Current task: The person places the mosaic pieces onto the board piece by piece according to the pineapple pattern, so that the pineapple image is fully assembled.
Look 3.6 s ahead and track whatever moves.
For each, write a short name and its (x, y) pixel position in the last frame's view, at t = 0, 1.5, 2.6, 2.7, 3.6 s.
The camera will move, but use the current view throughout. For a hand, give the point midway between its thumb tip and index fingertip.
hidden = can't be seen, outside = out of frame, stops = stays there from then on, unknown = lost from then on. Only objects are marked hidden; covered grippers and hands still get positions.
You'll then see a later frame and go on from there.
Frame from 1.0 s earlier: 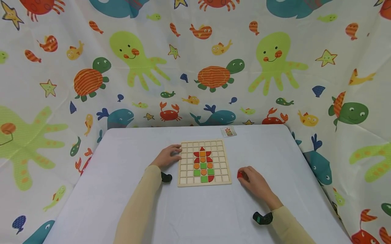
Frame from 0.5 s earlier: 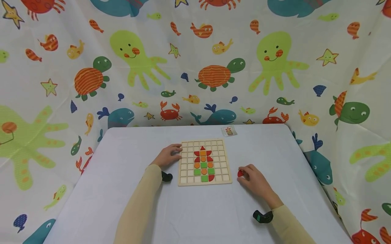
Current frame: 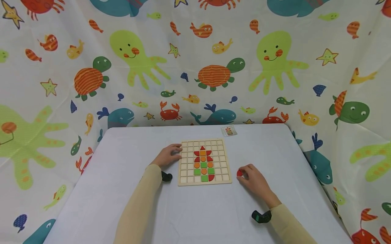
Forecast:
red quarter-circle mosaic piece: (239, 174) (223, 167) (198, 178) stops
right hand: (236, 175) (218, 169) (195, 179) (195, 179) (192, 180)

